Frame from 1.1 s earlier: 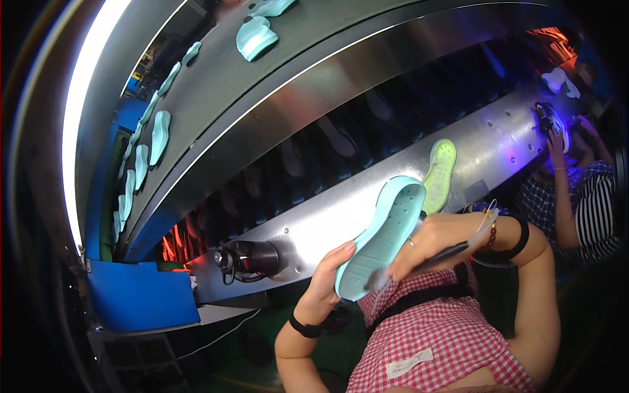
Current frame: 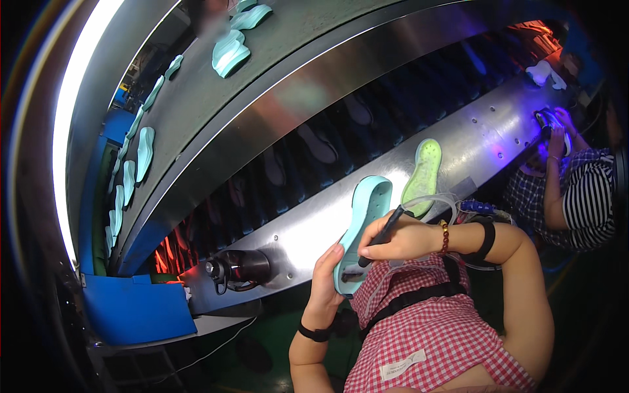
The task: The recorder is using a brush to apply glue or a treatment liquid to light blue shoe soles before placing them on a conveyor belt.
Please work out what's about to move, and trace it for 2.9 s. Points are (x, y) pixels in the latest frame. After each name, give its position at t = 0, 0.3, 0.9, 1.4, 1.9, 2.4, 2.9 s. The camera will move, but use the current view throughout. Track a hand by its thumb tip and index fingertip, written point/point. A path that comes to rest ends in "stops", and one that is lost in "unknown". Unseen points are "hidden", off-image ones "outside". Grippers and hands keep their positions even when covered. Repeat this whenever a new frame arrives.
light blue shoe sole: (361, 228) (358, 223) (347, 231) (341, 221) (183, 137) (174, 103) (174, 103)
black glue brush: (378, 239) (369, 233) (373, 209) (374, 208) (404, 188) (410, 188) (421, 183)
light blue shoe sole: (229, 54) (229, 54) (229, 54) (229, 54) (229, 54) (225, 54) (207, 81)
left hand: (339, 246)/(357, 239) (341, 246)/(351, 232) (326, 244)/(343, 231) (317, 236)/(340, 221) (163, 177)/(185, 138) (250, 75)/(222, 73) (242, 107)/(220, 108)
right hand: (365, 255)/(362, 253) (356, 249)/(358, 250) (360, 212)/(363, 218) (360, 211)/(353, 200) (414, 188)/(401, 182) (412, 194)/(405, 183) (423, 186)/(418, 179)

